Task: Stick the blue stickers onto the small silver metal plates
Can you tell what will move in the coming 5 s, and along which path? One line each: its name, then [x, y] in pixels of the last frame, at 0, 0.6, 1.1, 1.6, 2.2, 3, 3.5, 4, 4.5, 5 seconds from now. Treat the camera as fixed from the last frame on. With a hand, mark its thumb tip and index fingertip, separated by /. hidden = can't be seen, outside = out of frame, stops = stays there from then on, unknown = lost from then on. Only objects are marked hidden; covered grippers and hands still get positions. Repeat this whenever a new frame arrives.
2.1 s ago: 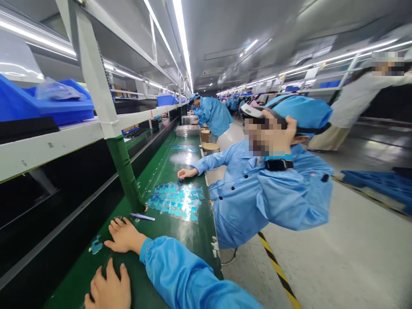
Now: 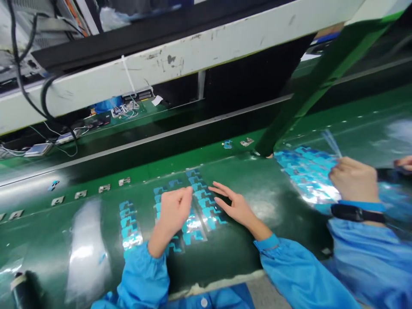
blue sticker: hidden [221, 214] [238, 203] [233, 202] [221, 163] [224, 163] [221, 167] stops
small silver metal plate: [104, 188] [104, 188] [104, 188] [109, 191] [185, 164] [220, 160] stops
clear sheet of blue stickers: [205, 201] [210, 202] [211, 202] [215, 204] stops
left hand: [197, 196]/[192, 213] [218, 224]/[215, 218] [226, 236]/[219, 221] [113, 188]/[106, 192] [185, 165]/[179, 161] [213, 162]/[217, 161] [215, 165]/[220, 162] stops
right hand: [217, 201]/[213, 184] [224, 221]/[219, 212] [247, 215]/[247, 211] [242, 208]/[242, 204] [228, 165]/[229, 162] [231, 162]/[232, 164] [228, 166]/[229, 167] stops

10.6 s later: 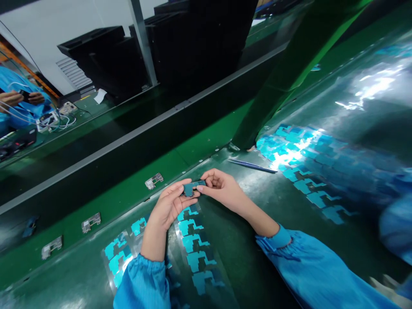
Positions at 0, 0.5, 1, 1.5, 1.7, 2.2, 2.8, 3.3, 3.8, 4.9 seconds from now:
blue sticker: [192, 188] [141, 186] [127, 191] stops
small silver metal plate: [192, 189] [141, 186] [127, 191] stops
blue sticker: hidden [179, 201] [179, 201] [179, 201] [178, 201] [181, 200] [185, 198] [184, 189] [186, 192] [193, 192]
small silver metal plate: [91, 222] [91, 222] [91, 222] [91, 222] [91, 222] [91, 222] [91, 222] [91, 222] [91, 222] [129, 202]
clear sheet of blue stickers: [196, 252] [196, 252] [196, 252] [192, 243] [191, 244] [197, 244] [195, 241] [198, 238] stops
left hand: [185, 187]/[190, 182] [136, 181]/[133, 180] [186, 195]/[179, 185] [196, 202]/[189, 183] [194, 197]/[190, 184] [197, 203]/[189, 182] [199, 202]/[190, 180] [186, 193]/[184, 178] [184, 193]/[184, 172] [125, 197]/[125, 192]
right hand: [197, 186]/[202, 181] [210, 173]/[206, 176] [194, 199]/[188, 187] [195, 199]/[192, 184] [195, 199]/[192, 188] [197, 193]/[195, 184] [199, 195]/[195, 179] [205, 177]/[206, 172] [196, 188]/[202, 179] [199, 186]/[199, 182]

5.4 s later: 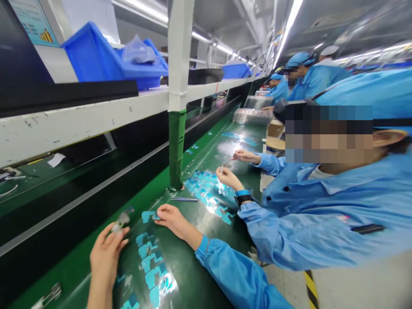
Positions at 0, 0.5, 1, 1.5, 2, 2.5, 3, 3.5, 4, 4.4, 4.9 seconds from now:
blue sticker: [150, 215] [148, 221] [147, 222] [147, 220] [145, 220] [145, 219] [144, 218] [143, 217] [143, 216] [142, 216] [137, 214]
small silver metal plate: [122, 222] [143, 220] [143, 221] [143, 219] [142, 218] [142, 217] [142, 217] [142, 216] [141, 215] [141, 215] [137, 214]
left hand: [124, 232]/[116, 226] [154, 233]/[148, 225] [157, 237]/[151, 225] [157, 236]/[150, 225] [156, 235]/[150, 226] [156, 235]/[150, 227] [156, 235]/[150, 228] [155, 234]/[150, 226] [155, 235]/[150, 226] [155, 236]/[150, 227] [146, 230]/[138, 224]
right hand: [160, 213]/[160, 212] [159, 219]/[161, 220] [160, 221]/[162, 222] [159, 220]/[162, 222] [159, 220]/[161, 222] [158, 220]/[161, 222] [159, 221]/[162, 222] [159, 220]/[162, 222] [158, 219]/[162, 222] [157, 220]/[162, 221] [157, 215]/[158, 214]

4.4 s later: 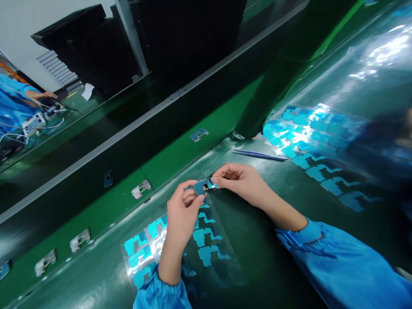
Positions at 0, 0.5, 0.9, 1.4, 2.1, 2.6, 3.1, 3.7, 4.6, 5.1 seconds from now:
blue sticker: [204, 185] [199, 185] [150, 164] stops
small silver metal plate: [204, 186] [199, 186] [150, 164] stops
blue sticker: hidden [194, 211] [194, 211] [186, 211] [196, 186] [199, 187] [189, 196] [188, 198] [191, 197] [196, 197]
small silver metal plate: [141, 189] [141, 189] [141, 189] [141, 189] [154, 182] [183, 192] [188, 197] [188, 198] [191, 198] [196, 198]
left hand: [204, 197]/[196, 184] [192, 188]/[179, 178] [122, 194]/[117, 191] [192, 199]/[189, 187] [155, 188]/[146, 179] [191, 192]/[180, 179] [198, 198]/[191, 182] [198, 198]/[192, 184] [199, 199]/[192, 186] [202, 198]/[192, 185]
right hand: [210, 180]/[215, 180] [212, 174]/[210, 170] [202, 191]/[200, 183] [198, 197]/[192, 192] [210, 180]/[211, 173] [215, 176]/[214, 172] [209, 184]/[210, 180] [208, 184]/[209, 181] [205, 184]/[209, 183] [200, 186]/[202, 177]

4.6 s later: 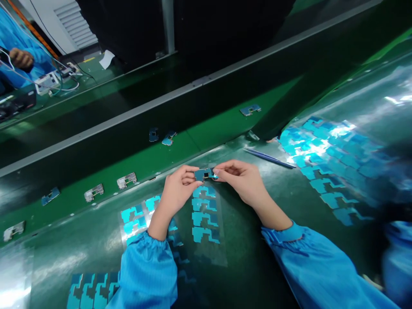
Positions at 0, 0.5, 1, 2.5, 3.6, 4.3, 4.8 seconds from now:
blue sticker: [205, 174] [207, 175] [184, 144] stops
small silver metal plate: [205, 175] [208, 176] [184, 144] stops
blue sticker: [203, 192] [203, 192] [203, 192] [200, 172] [196, 181] stops
small silver metal plate: [127, 180] [127, 180] [127, 180] [154, 171] [191, 186] [193, 185] [198, 184]
right hand: [213, 170]/[215, 171] [207, 172]/[209, 165] [209, 193]/[204, 178] [212, 175]/[213, 171] [205, 181]/[208, 179] stops

